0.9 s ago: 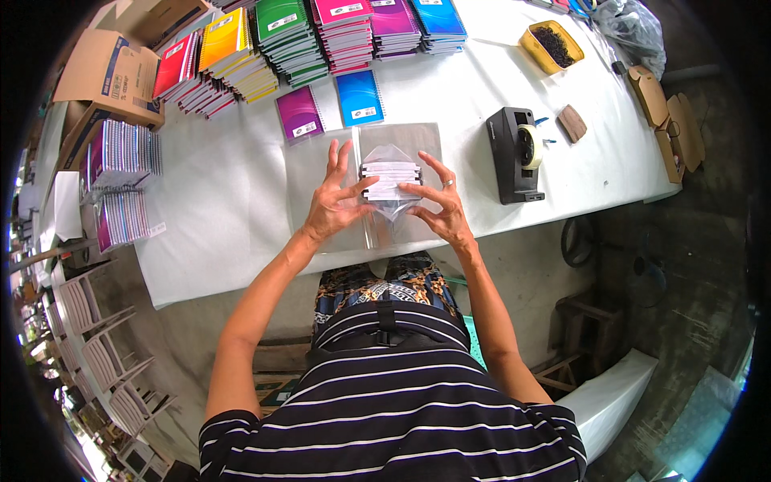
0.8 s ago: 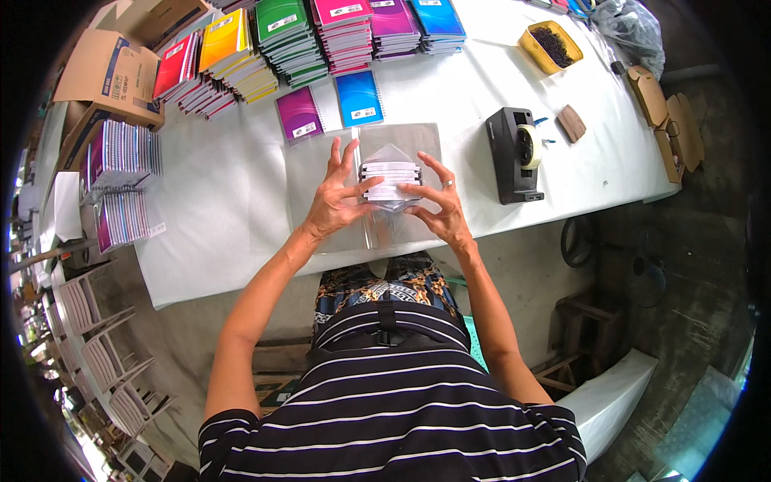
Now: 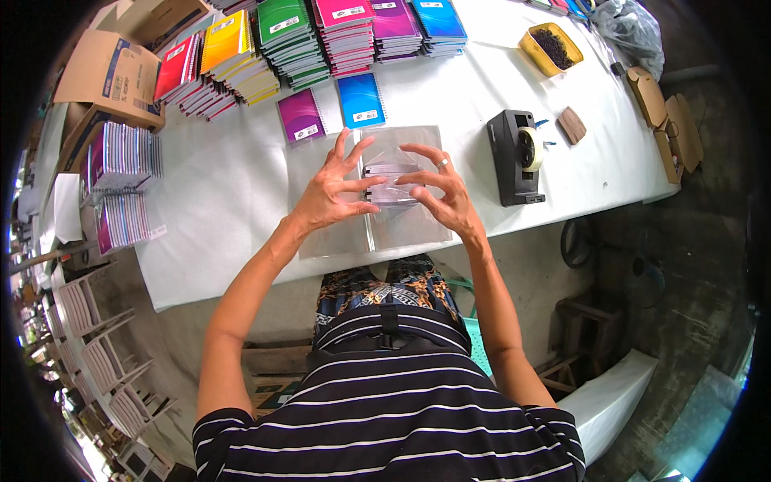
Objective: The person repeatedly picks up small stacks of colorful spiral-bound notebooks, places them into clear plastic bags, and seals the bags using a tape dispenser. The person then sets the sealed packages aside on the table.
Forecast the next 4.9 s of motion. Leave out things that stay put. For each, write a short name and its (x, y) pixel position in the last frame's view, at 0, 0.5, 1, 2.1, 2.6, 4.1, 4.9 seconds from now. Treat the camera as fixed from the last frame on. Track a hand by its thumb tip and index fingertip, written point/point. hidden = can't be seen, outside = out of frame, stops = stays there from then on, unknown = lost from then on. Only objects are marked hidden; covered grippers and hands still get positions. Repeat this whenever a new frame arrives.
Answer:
left hand: (373, 211)/(385, 184) (376, 219)/(378, 185) (384, 208)/(391, 183) (380, 187)/(392, 178) (382, 185)/(393, 171) (360, 210)/(400, 180) (361, 207)/(399, 181)
right hand: (402, 193)/(399, 179) (408, 227)/(402, 191) (398, 221)/(397, 191) (406, 181)/(406, 176) (400, 182)/(404, 165) (495, 188)/(496, 178) (537, 219)/(538, 222)

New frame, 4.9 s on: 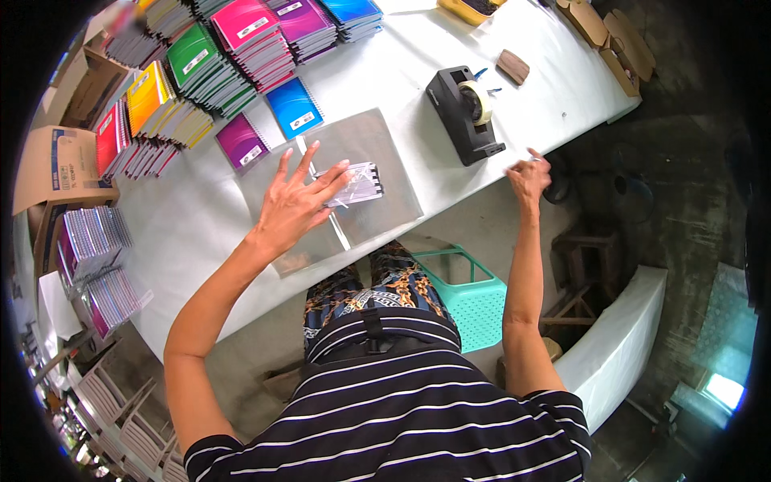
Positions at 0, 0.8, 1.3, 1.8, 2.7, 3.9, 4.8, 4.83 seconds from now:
stack of spiral notebooks in a clear plastic bag: (353, 184) (341, 189) (341, 189) (345, 189) (347, 181) (139, 287) (127, 289) (127, 289)
left hand: (323, 212)/(351, 175) (333, 211)/(356, 174) (334, 208)/(355, 170) (333, 207)/(356, 170) (345, 202)/(343, 131) (191, 352)/(164, 362) (179, 308)/(156, 309) (177, 300)/(154, 300)
right hand: (505, 169)/(507, 172) (357, 215)/(358, 223) (361, 203)/(360, 218) (355, 212)/(353, 215) (342, 218)/(341, 179) (145, 283)/(152, 253) (177, 265)/(171, 254) (177, 265)/(171, 254)

